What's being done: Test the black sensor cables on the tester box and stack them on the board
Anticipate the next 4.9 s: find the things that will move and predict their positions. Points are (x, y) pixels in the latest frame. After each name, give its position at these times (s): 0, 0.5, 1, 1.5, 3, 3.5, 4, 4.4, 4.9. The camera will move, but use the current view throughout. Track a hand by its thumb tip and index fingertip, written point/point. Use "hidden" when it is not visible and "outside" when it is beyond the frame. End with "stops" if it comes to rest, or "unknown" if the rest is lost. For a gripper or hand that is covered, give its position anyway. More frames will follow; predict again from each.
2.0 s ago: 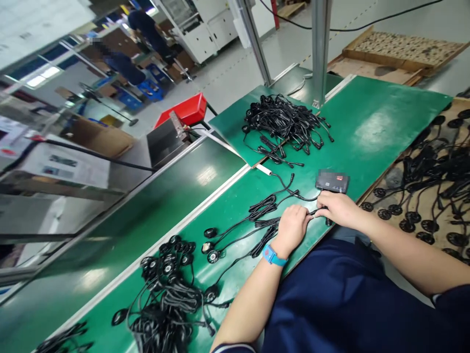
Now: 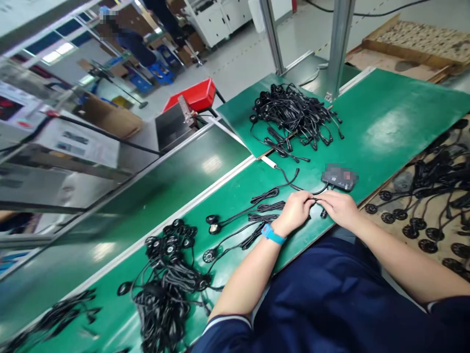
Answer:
left hand: (315, 201)/(316, 201) (221, 221)/(207, 220) (218, 227)/(213, 227) (218, 228)/(213, 227) (205, 222)/(205, 224) (260, 211)/(259, 202) (314, 211)/(306, 212) (298, 177)/(295, 180) (312, 198)/(312, 199)
right hand: (319, 202)/(312, 198) (347, 198)/(350, 188) (348, 196)/(349, 188) (348, 197)/(348, 188) (349, 197)/(347, 188) (320, 206)/(318, 199) (323, 198)/(323, 201) (325, 195)/(320, 189) (322, 196)/(317, 195)

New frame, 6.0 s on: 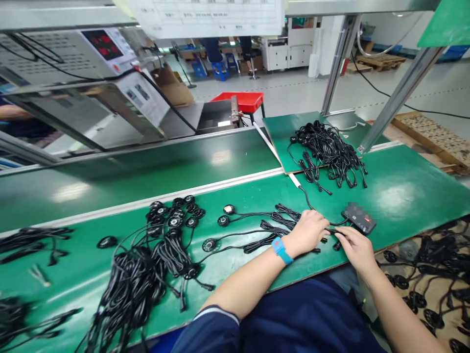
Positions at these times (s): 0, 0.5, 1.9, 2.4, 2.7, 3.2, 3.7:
small beige test piece: (228, 209) (226, 210) (228, 210) (226, 211) (221, 207) (218, 211) (218, 211)
left hand: (330, 231)/(327, 229) (235, 210)/(226, 209) (234, 211)/(229, 208) (226, 209)/(227, 213) (219, 206)/(220, 210) (256, 215)/(254, 200) (317, 258)/(314, 225)
right hand: (340, 235)/(335, 230) (362, 243)/(368, 233) (361, 241)/(367, 230) (362, 242)/(368, 229) (362, 242)/(367, 229) (363, 242)/(366, 231) (342, 228)/(345, 226)

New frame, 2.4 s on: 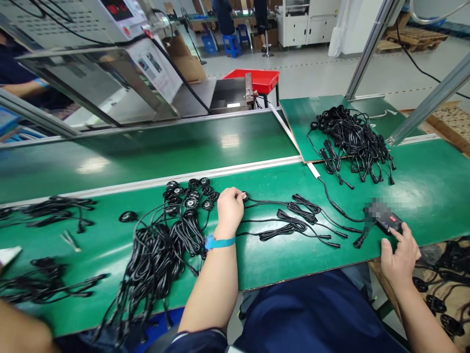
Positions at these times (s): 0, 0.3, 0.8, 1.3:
left hand: (242, 194)/(242, 198) (236, 191)/(236, 195) (275, 203)/(272, 188) (335, 253)/(333, 220)
right hand: (383, 241)/(390, 229) (383, 241)/(389, 229) (384, 242)/(388, 231) (363, 225)/(364, 223)

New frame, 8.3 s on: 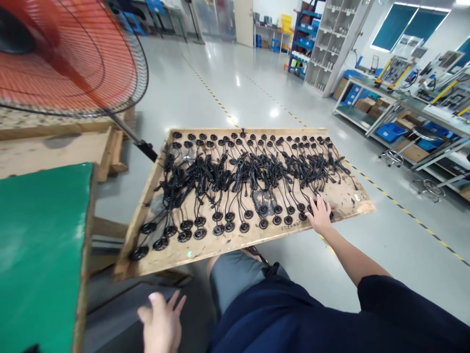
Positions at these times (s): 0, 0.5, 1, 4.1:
left hand: (157, 292)/(157, 287) (204, 294)/(204, 283) unknown

